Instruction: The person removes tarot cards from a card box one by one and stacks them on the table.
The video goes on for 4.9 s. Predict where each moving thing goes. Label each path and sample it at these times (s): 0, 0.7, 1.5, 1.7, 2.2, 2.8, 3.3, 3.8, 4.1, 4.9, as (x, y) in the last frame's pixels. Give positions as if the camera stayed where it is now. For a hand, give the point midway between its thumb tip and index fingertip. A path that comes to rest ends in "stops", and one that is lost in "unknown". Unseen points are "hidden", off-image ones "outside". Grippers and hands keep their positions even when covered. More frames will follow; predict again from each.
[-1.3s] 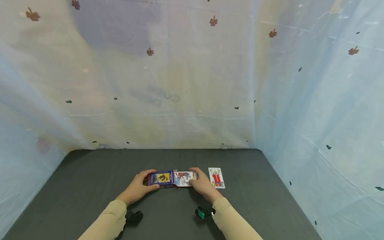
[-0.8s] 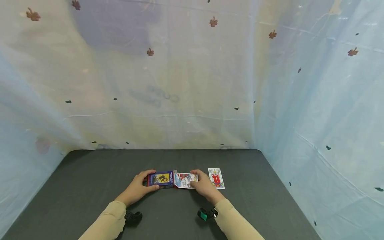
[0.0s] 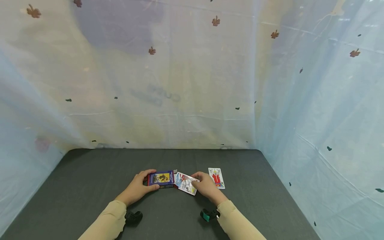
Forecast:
tarot card with light blue and red picture: (187, 183) (196, 177) (214, 174) (218, 173) (219, 175) (220, 176) (221, 177) (217, 177) stops
right hand: (189, 182) (200, 178) (217, 175) (220, 174) (221, 176) (222, 177) (223, 178) (220, 178) stops

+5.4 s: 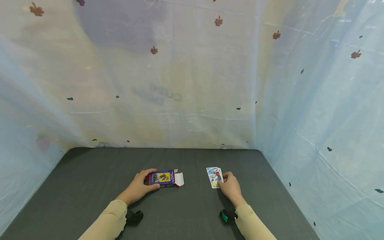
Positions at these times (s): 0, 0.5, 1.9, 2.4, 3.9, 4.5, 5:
right hand: (219, 180) (217, 179) (220, 182) (220, 182) (200, 173) (187, 175) (181, 175)

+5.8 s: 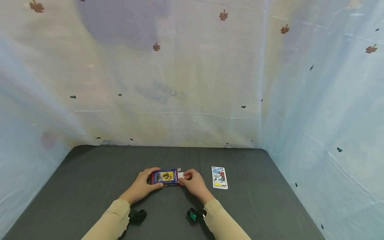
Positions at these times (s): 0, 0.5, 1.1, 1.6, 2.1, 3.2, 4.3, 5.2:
tarot card with white horse and black flag: hidden hidden hidden hidden hidden (180, 175) (188, 177) (189, 179)
right hand: (179, 178) (177, 180) (178, 181) (178, 181) (178, 182) (180, 179) (194, 174) (193, 178)

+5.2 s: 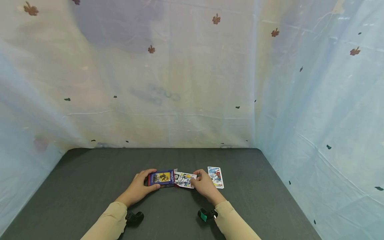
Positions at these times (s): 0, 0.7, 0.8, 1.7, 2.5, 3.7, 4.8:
tarot card with white horse and black flag: (185, 179) (185, 181) (185, 181) (188, 182) (212, 169) (216, 173) (216, 176)
right hand: (189, 178) (190, 180) (190, 180) (193, 183) (216, 176) (220, 181) (221, 183)

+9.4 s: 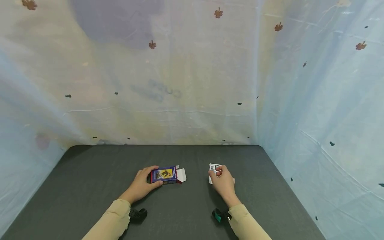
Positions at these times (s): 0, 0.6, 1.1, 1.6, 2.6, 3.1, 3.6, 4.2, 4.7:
right hand: (210, 172) (181, 167) (177, 173) (176, 175) (176, 177) (176, 175) (177, 174) (180, 172) (182, 172)

